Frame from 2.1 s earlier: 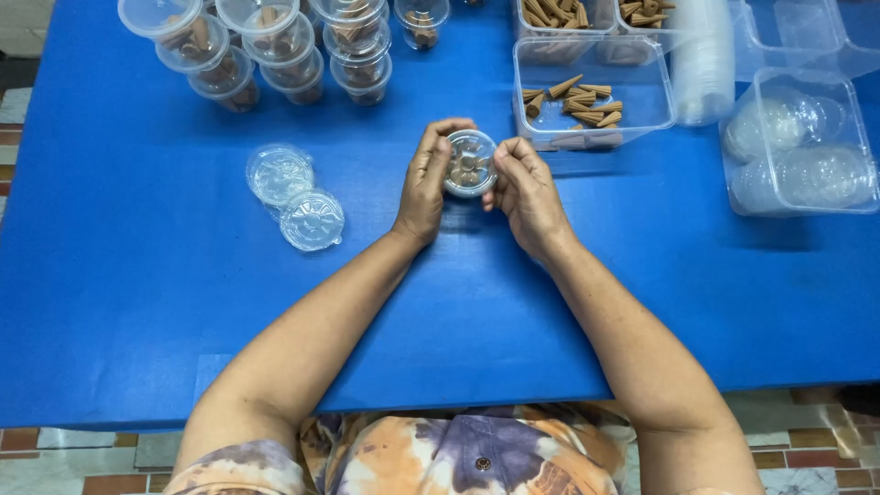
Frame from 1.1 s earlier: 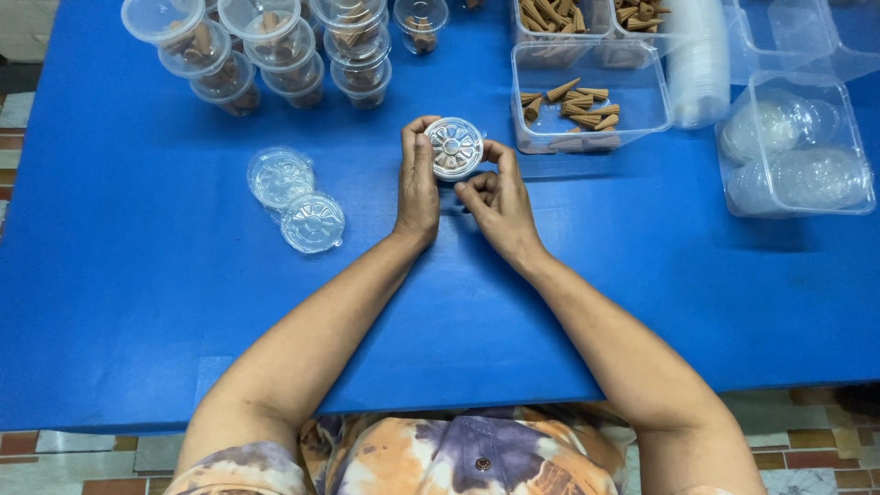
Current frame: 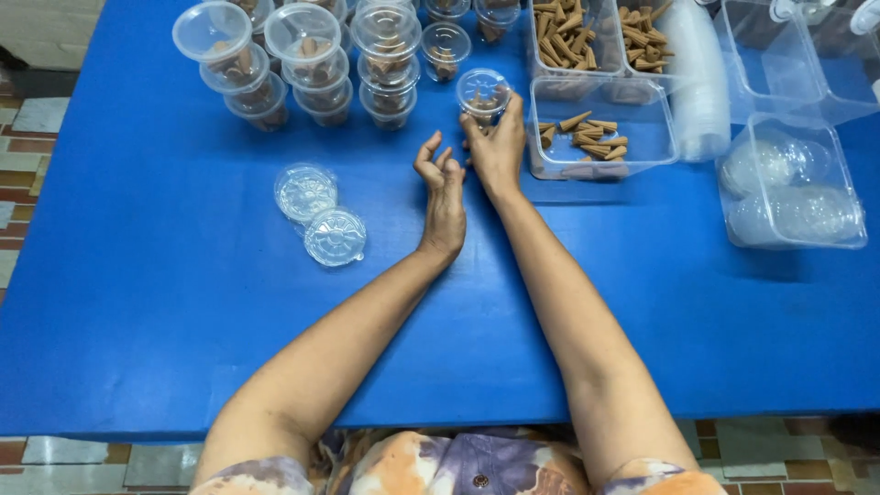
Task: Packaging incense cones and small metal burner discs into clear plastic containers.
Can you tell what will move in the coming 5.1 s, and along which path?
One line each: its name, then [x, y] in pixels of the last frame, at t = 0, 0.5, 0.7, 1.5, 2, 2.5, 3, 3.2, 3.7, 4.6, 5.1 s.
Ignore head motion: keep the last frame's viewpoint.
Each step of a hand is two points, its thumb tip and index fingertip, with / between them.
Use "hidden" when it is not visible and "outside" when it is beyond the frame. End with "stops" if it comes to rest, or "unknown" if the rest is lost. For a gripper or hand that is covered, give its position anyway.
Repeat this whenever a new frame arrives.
lidded clear cup of incense cones: [484, 98] [495, 77] [500, 62] stops
left hand: [449, 163]/[438, 139] [449, 164]/[444, 143] [451, 163]/[445, 147] [453, 166]/[448, 150] [453, 169]/[449, 147] [456, 168]/[451, 147] [462, 162]/[457, 144] [482, 173]/[460, 146] [484, 178]/[458, 147] [461, 165]/[456, 148] [480, 150]/[471, 132]
right hand: [465, 116]/[495, 94] [481, 98]/[529, 72] [478, 115]/[526, 98] [473, 110]/[506, 88] [476, 104]/[506, 79] [467, 116]/[487, 82] [452, 126]/[458, 94] [445, 125]/[442, 104] [446, 137]/[428, 123] [582, 124]/[549, 119] [730, 153]/[719, 125]

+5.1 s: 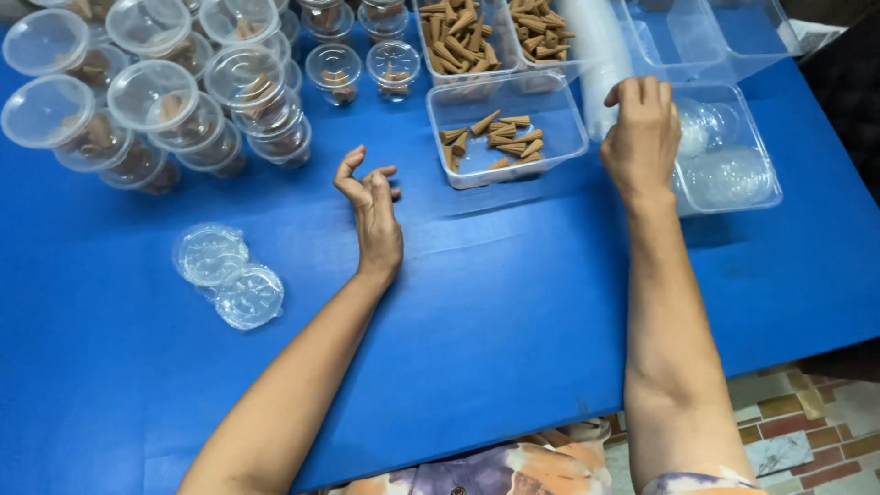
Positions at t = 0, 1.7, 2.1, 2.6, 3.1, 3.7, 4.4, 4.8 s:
small clear plastic cup: hidden hidden hidden hidden hidden [617, 131] [452, 231] [424, 197]
left hand: [374, 177]/[365, 158] [384, 142]/[372, 131] [383, 143]/[369, 131] [386, 141]/[375, 128] [387, 140]/[377, 127] [390, 141]/[380, 127] [481, 250]/[440, 212] [444, 218]/[401, 173]

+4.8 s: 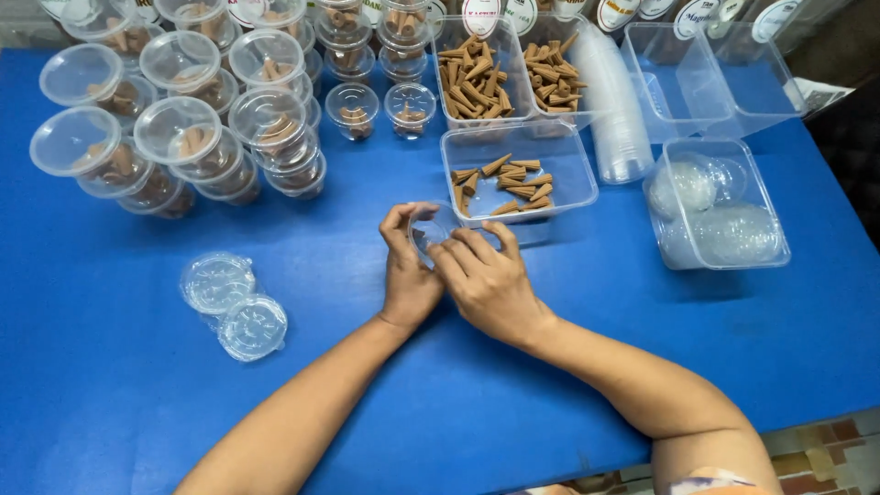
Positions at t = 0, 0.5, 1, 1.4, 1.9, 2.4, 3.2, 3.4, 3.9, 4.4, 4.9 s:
left hand: [452, 252]/[412, 207] [456, 261]/[425, 212] [470, 260]/[431, 215] [463, 246]/[412, 205] [466, 243]/[416, 206] [465, 244]/[419, 206] [467, 250]/[430, 214] [462, 251]/[428, 213] [459, 254]/[432, 215] [461, 241]/[421, 209] [457, 241]/[418, 209]
right hand: [436, 264]/[432, 251] [439, 261]/[442, 264] [447, 254]/[443, 246] [528, 164]/[530, 167] [500, 174]/[518, 211] [496, 170]/[518, 209] [451, 257]/[453, 245] [443, 264]/[447, 254] [441, 261]/[453, 260] [536, 157]/[529, 167] [511, 151]/[523, 169]

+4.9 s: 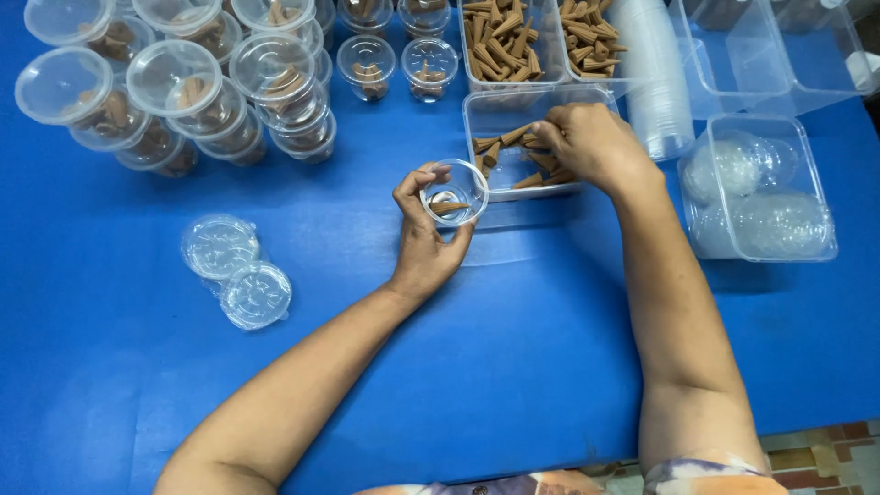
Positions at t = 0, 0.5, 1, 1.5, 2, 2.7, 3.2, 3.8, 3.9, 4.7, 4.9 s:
brown incense cone: hidden hidden [499, 147] [473, 174] [450, 197] stops
brown incense cone: hidden hidden hidden [518, 136] [517, 137] [515, 139] [521, 145] [526, 121] [520, 139] [485, 209] [470, 215]
right hand: [539, 122]/[550, 142] [551, 148]/[550, 142] [518, 154]/[516, 145] [469, 198]/[462, 197] [502, 154]/[505, 164] [529, 144]/[526, 135] [532, 156]/[535, 144] [538, 134]/[544, 129] [535, 149]/[539, 138] [494, 226]/[480, 215] [474, 215]/[467, 214]

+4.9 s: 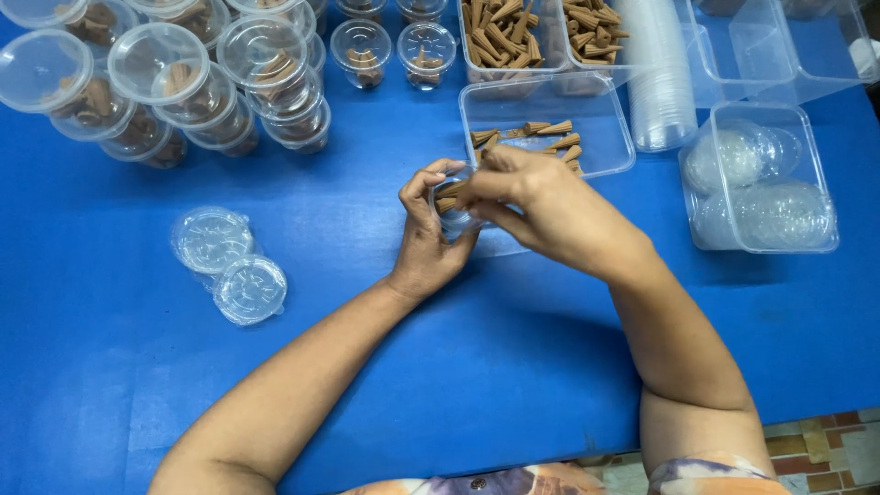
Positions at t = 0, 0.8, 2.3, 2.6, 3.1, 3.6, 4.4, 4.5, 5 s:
small clear plastic cup: [458, 198] [459, 203] [443, 184] [447, 187] [450, 187] [451, 186] [455, 187] [455, 186] [454, 197]
brown incense cone: [467, 206] hidden [446, 195] [449, 198] [453, 198] [454, 197] [458, 198] [458, 199] hidden
brown incense cone: [535, 128] [535, 128] hidden hidden hidden hidden [520, 135] [521, 138] [478, 165]
left hand: [482, 214]/[447, 180] [482, 217]/[449, 184] [467, 206]/[417, 167] [470, 208]/[424, 172] [474, 207]/[426, 167] [478, 210]/[428, 158] [480, 210]/[435, 145] [477, 208]/[434, 142] [476, 216]/[437, 150]
right hand: [472, 207]/[464, 206] [468, 203]/[460, 212] [550, 130]/[533, 123] [543, 134]/[532, 132] [501, 162]/[495, 149] [536, 123]/[524, 123] [531, 149]/[521, 130] [532, 145]/[527, 136] [451, 207]/[445, 202]

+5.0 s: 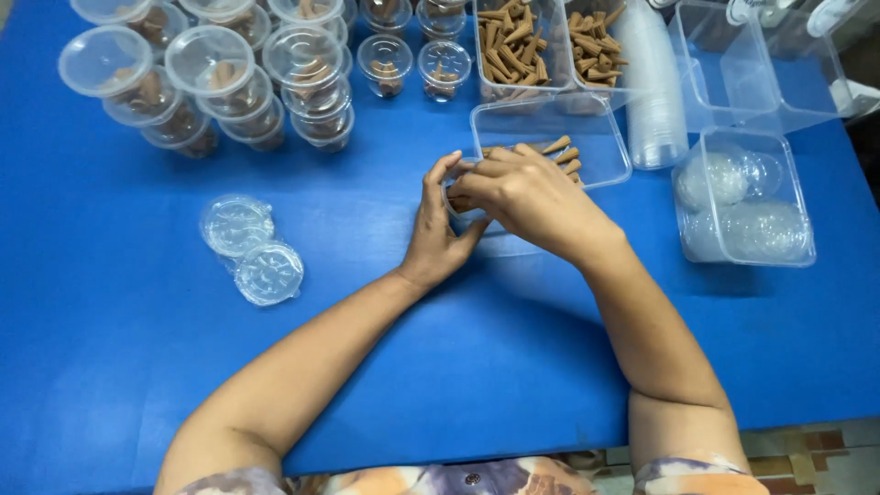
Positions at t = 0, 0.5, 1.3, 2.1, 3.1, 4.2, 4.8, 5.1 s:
small clear plastic cup: [466, 194] [457, 187] [430, 189] [438, 194] [402, 179] [408, 180] [396, 182] [394, 184]
brown incense cone: [490, 166] [446, 188] hidden hidden hidden hidden hidden hidden
clear round embossed lid: [268, 272] [268, 272] [268, 272] [281, 271] [341, 214] [406, 177] [396, 176] [392, 177]
left hand: [485, 214]/[454, 150] [479, 207]/[439, 155] [444, 216]/[384, 182] [462, 212]/[418, 164] [439, 192]/[386, 148] [394, 175]/[392, 158] [372, 177]/[374, 163] [364, 176]/[372, 164]
right hand: [464, 200]/[460, 195] [474, 171]/[468, 179] [328, 285]/[307, 277] [324, 282]/[313, 279] [367, 184]/[356, 160] [425, 152]/[419, 133] [419, 154]/[412, 137] [410, 153]/[394, 142]

